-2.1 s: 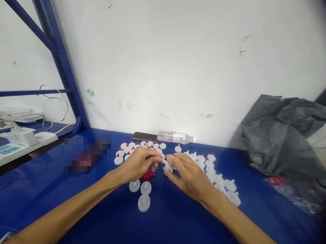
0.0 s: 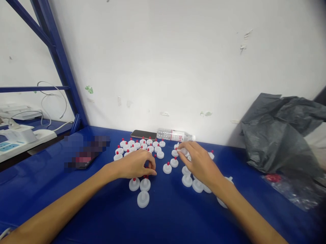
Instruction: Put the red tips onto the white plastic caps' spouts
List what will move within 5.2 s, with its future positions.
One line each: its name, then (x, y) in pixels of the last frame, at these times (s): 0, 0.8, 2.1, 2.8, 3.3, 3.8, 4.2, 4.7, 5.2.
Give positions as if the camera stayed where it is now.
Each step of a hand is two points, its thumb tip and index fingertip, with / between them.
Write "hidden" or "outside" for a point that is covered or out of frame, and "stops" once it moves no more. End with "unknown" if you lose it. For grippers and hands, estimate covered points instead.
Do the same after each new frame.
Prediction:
white plastic spout cap: (183, 152) (173, 163) hidden (181, 147) (182, 159) hidden hidden hidden hidden
small red tip: hidden (160, 153) hidden (183, 145) hidden hidden hidden hidden hidden
white plastic spout cap: (160, 155) (160, 155) (160, 155) (160, 155) (160, 155) (160, 155) (161, 160) (158, 168) (157, 169)
left hand: (154, 173)/(152, 175) (162, 152)/(162, 156) (168, 182)/(167, 174) (157, 163)/(151, 166) (150, 173)/(148, 176) (154, 160)/(154, 162) (157, 164)/(158, 164) (157, 168)/(157, 167) (157, 164)/(161, 167)
right hand: (180, 150)/(177, 152) (167, 160)/(166, 165) (165, 166)/(158, 174) (182, 146)/(180, 148) (185, 154)/(182, 157) (177, 151)/(176, 156) (177, 150)/(176, 158) stops

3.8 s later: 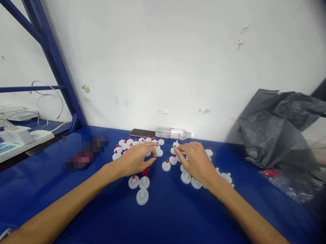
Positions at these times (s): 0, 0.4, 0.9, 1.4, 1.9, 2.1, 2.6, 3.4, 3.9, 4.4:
white plastic spout cap: (159, 152) (160, 158) (157, 166) (156, 167) (156, 166) (159, 159) (168, 156) (162, 165) (189, 143) (217, 148)
small red tip: hidden (157, 159) hidden hidden hidden hidden (163, 154) (181, 144) (190, 139) (217, 142)
left hand: (153, 158)/(153, 160) (156, 162)/(156, 162) (156, 166)/(156, 165) (156, 162)/(160, 165) (156, 164)/(159, 165) (160, 158)/(159, 157) (165, 155)/(162, 152) (165, 175)/(168, 172) (158, 157)/(158, 158) (144, 164)/(144, 167)
right hand: (175, 148)/(175, 154) (175, 148)/(174, 156) (175, 149)/(174, 157) (174, 150)/(173, 158) (173, 151)/(171, 158) (167, 156)/(165, 154) (167, 156)/(164, 152) (159, 166)/(150, 157) (186, 140)/(183, 143) (215, 144)/(216, 147)

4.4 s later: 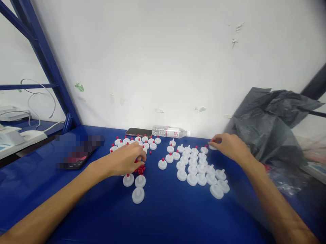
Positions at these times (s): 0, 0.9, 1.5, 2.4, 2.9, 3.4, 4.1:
white plastic spout cap: (213, 146) (212, 150) (212, 156) stops
small red tip: (212, 140) (213, 145) (214, 151) stops
white plastic spout cap: (187, 149) (187, 147) (165, 153) (167, 155) (164, 160) (177, 141) hidden
small red tip: hidden hidden (156, 150) (157, 151) (166, 144) (173, 137) hidden
left hand: (140, 163)/(141, 166) (146, 150)/(147, 153) (157, 149)/(158, 150) (162, 149)/(155, 157) (156, 152)/(149, 163) (150, 149)/(148, 157) (144, 168)/(142, 167)
right hand: (211, 142)/(212, 145) (186, 144)/(184, 146) (167, 161)/(157, 162) (166, 158)/(164, 166) (163, 164)/(152, 168) (179, 147)/(167, 144) (187, 142)/(184, 150)

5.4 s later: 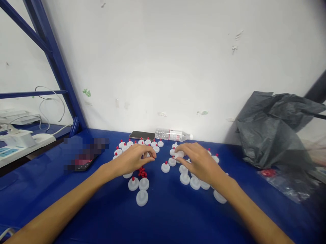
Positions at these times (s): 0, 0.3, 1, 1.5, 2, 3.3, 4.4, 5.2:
white plastic spout cap: (179, 155) (171, 164) (170, 163) (170, 163) (169, 159) (174, 155) hidden hidden
small red tip: hidden (160, 156) (164, 161) (165, 159) (163, 157) (174, 154) hidden hidden
white plastic spout cap: hidden hidden hidden hidden hidden hidden (183, 152) (171, 160)
left hand: (154, 159)/(154, 160) (159, 156)/(160, 157) (169, 163)/(163, 162) (171, 164)/(162, 162) (170, 161)/(160, 160) (161, 148)/(162, 151) (140, 162)/(141, 168) (157, 150)/(158, 152)
right hand: (176, 155)/(173, 154) (163, 164)/(164, 166) (165, 161)/(164, 163) (166, 164)/(161, 160) (166, 162)/(160, 153) (174, 153)/(170, 154) (183, 147)/(179, 151) (168, 158)/(162, 158)

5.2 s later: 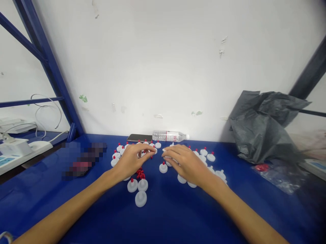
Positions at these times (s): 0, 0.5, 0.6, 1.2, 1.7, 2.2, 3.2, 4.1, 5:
white plastic spout cap: (168, 160) (163, 159) (165, 159) (159, 165) (171, 152) (178, 144) hidden (181, 150) (181, 150)
small red tip: (155, 152) (159, 157) (159, 157) hidden hidden (177, 140) hidden (182, 146) (182, 146)
white plastic spout cap: (172, 146) (172, 146) (172, 146) (172, 146) (172, 146) (172, 146) (173, 141) (164, 160) (162, 157)
left hand: (155, 151)/(155, 154) (160, 157)/(160, 158) (160, 158)/(160, 159) (157, 166)/(165, 160) (160, 164)/(165, 158) (143, 157)/(144, 164) unknown
right hand: (165, 158)/(160, 158) (161, 165)/(158, 168) (162, 163)/(158, 166) (160, 168)/(150, 177) (161, 165)/(147, 172) (180, 144)/(174, 143) (174, 143)/(171, 143) (162, 166)/(156, 170) (164, 161)/(156, 164)

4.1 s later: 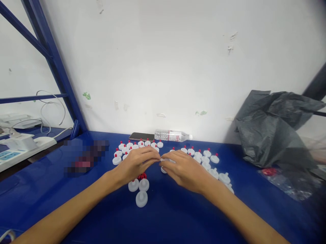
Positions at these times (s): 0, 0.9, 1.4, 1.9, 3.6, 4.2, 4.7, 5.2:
white plastic spout cap: (166, 160) (164, 158) (163, 158) (161, 159) (184, 151) stops
small red tip: (160, 160) (159, 156) (159, 158) (160, 160) (185, 147) stops
white plastic spout cap: hidden hidden hidden hidden (187, 163) (181, 147) (168, 162) (169, 162)
left hand: (158, 158)/(161, 162) (161, 156)/(159, 153) (159, 172)/(168, 165) unknown
right hand: (163, 166)/(157, 170) (165, 161)/(158, 164) (159, 171)/(150, 179) (164, 163)/(151, 167) (184, 158)/(188, 161) (180, 148)/(178, 148) (165, 159)/(162, 161) (164, 161)/(162, 163)

